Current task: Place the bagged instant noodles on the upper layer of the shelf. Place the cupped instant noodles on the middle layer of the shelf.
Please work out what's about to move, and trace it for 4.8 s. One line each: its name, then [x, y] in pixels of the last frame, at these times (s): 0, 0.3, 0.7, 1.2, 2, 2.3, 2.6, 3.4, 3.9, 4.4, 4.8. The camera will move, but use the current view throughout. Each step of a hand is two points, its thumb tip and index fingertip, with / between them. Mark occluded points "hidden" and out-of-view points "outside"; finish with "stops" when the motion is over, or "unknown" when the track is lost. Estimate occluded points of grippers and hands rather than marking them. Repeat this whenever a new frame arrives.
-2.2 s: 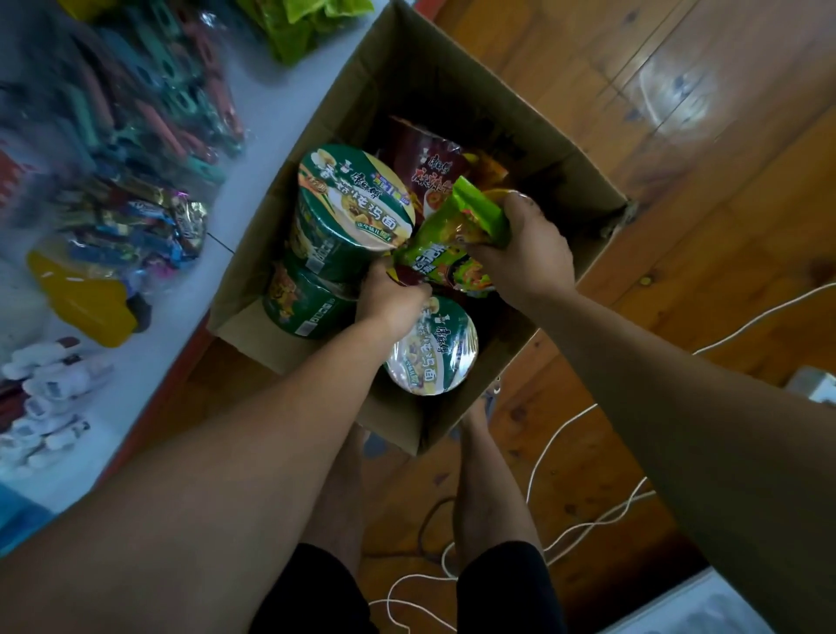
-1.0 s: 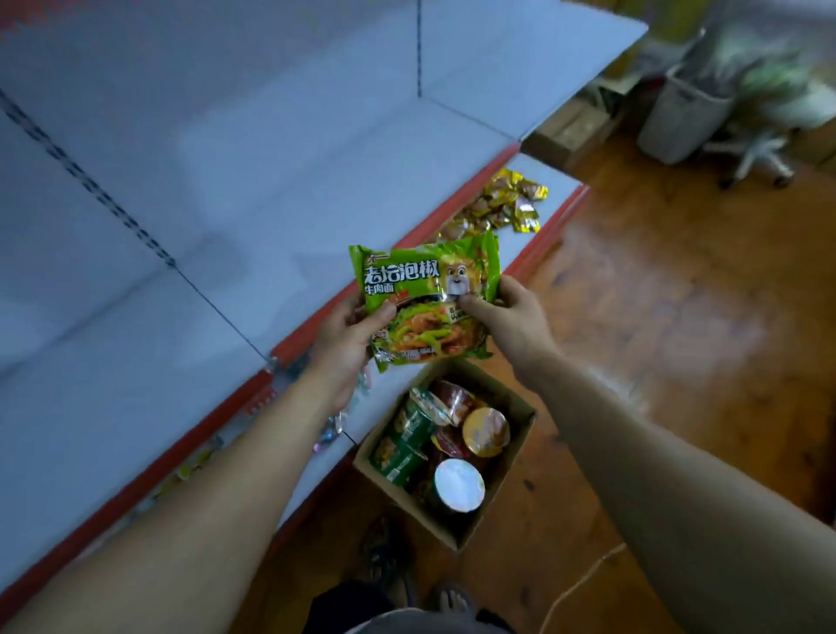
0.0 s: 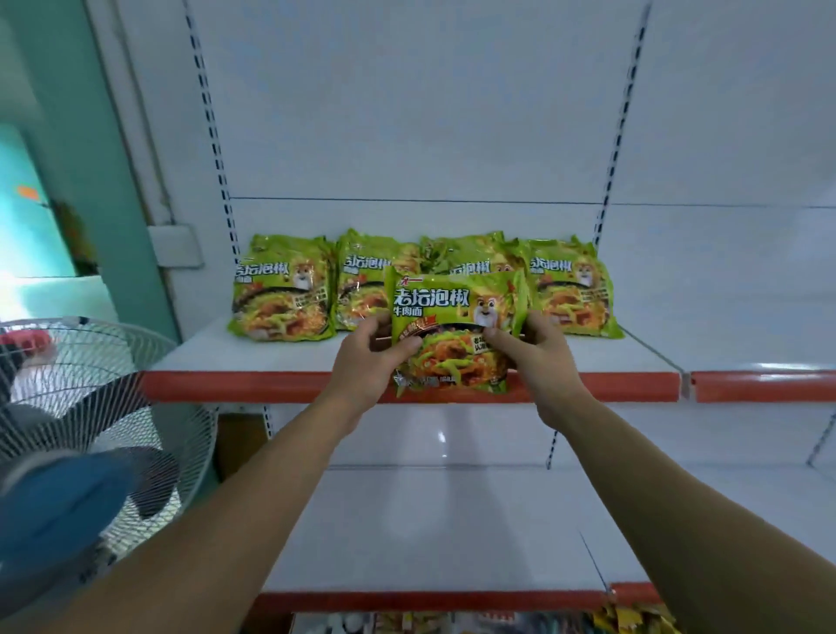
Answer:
green instant noodle bag: [455, 332] [368, 283] [376, 293] [381, 291] [384, 300] stops
left hand: [418, 335]/[407, 319] [333, 286]/[313, 265] [351, 291]/[323, 245] [366, 312]/[354, 255] [525, 397]/[524, 402] [637, 576]/[626, 579] outside outside outside outside outside
right hand: [484, 333]/[492, 325] [384, 279]/[406, 278] [397, 285]/[416, 292] [405, 278]/[428, 258] [560, 336]/[571, 332] [710, 498]/[726, 490] outside outside outside outside outside

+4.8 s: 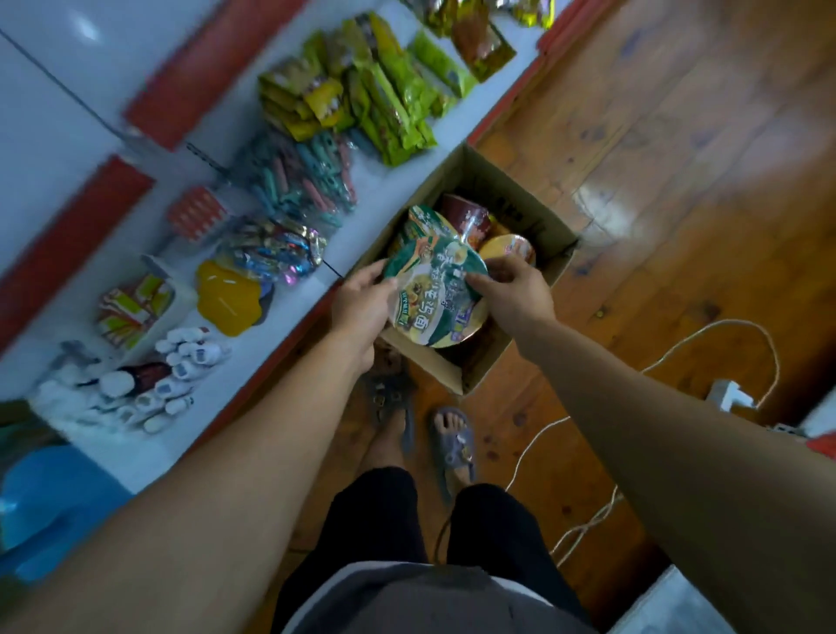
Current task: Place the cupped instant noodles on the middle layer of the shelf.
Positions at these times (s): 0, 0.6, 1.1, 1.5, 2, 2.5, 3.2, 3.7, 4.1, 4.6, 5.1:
green and cream noodle cup: [438, 294] hidden hidden outside outside outside stops

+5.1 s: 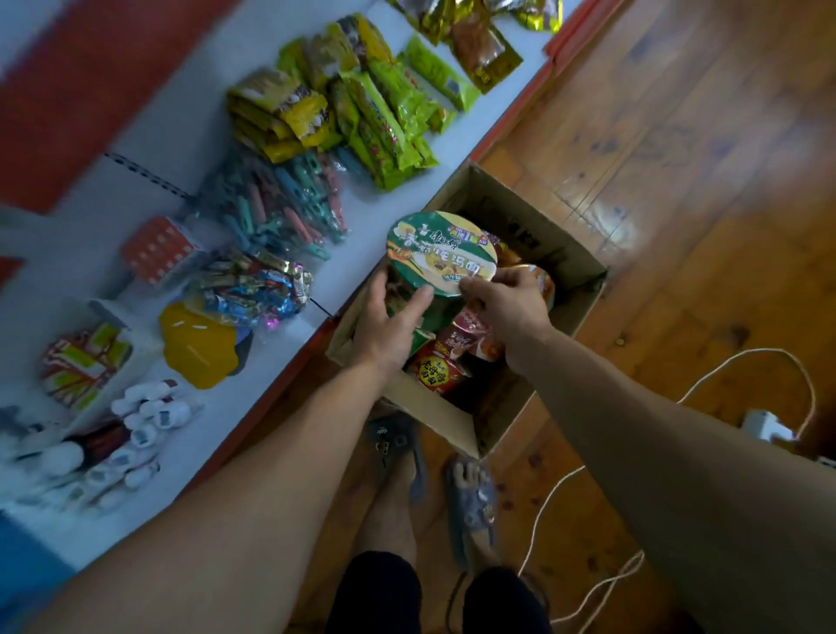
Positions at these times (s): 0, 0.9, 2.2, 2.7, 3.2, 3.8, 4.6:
dark green noodle cup: [415, 337] [415, 337] [415, 337] [415, 337] [415, 337] [415, 337] [401, 319]

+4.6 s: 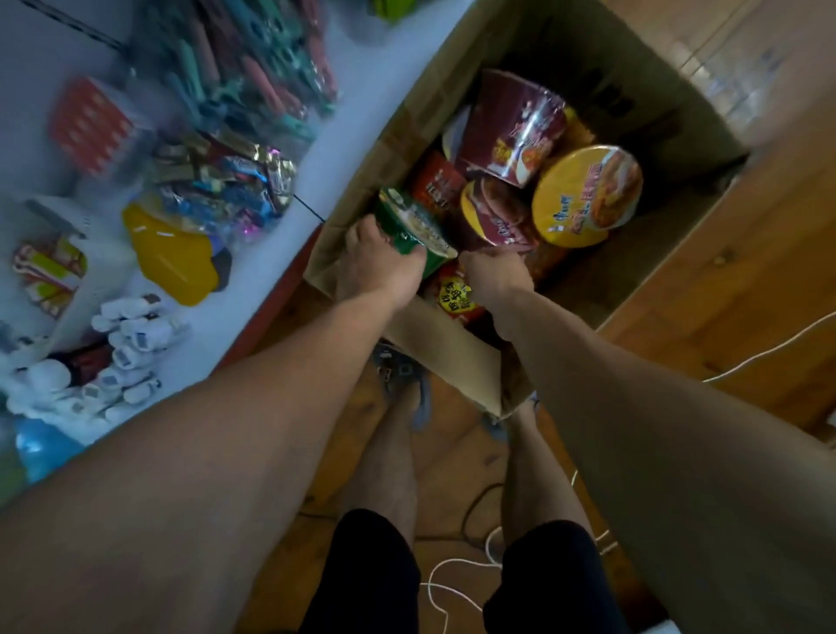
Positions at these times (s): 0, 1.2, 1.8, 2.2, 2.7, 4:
dark green noodle cup: [410, 233] [400, 220] hidden hidden outside outside
left hand: [422, 242]/[372, 214] [294, 419]/[226, 285] unknown
right hand: [463, 263]/[460, 270] [411, 376]/[485, 319] unknown

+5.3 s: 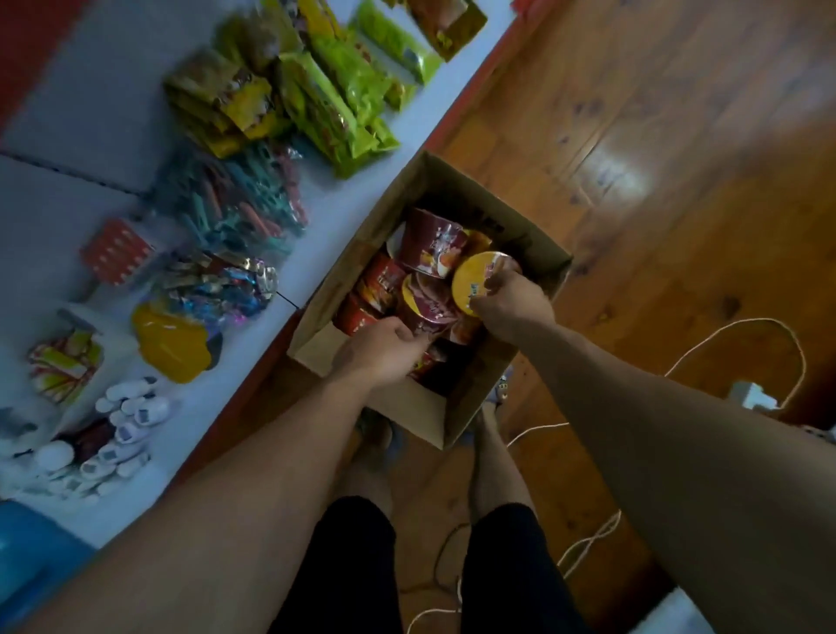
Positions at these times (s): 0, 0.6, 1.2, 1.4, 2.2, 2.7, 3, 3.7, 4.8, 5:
maroon noodle cup: [426, 303] [421, 308] [402, 300] [396, 286] hidden outside outside outside stops
left hand: [429, 331]/[415, 343] [419, 299]/[400, 290] [385, 317]/[371, 301] [374, 317]/[352, 295] unknown
right hand: [472, 294]/[491, 278] [443, 311]/[444, 323] [417, 316]/[430, 314] [424, 306]/[440, 295] unknown

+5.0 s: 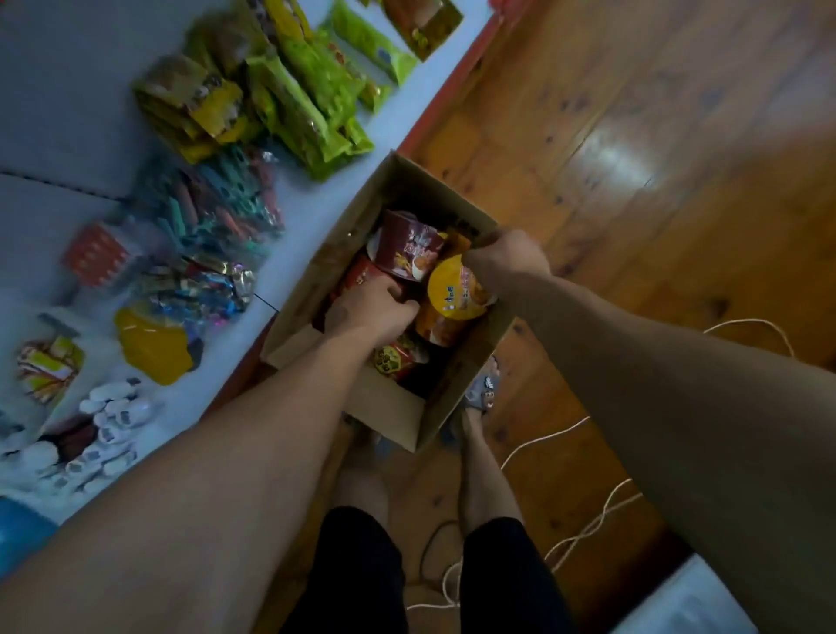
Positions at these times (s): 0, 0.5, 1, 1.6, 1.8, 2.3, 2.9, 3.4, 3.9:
maroon noodle cup: [408, 246] [410, 251] [409, 261] [397, 282] [392, 297] [310, 314] hidden hidden hidden
left hand: [420, 299]/[406, 293] [411, 222]/[381, 232] [410, 232]/[408, 245] [371, 261]/[384, 268] [356, 288]/[368, 292] [218, 371]/[224, 328] unknown
right hand: [471, 257]/[472, 251] [431, 249]/[441, 231] [410, 261]/[413, 241] [419, 256]/[425, 263] [404, 273]/[418, 275] [307, 322]/[343, 296] unknown

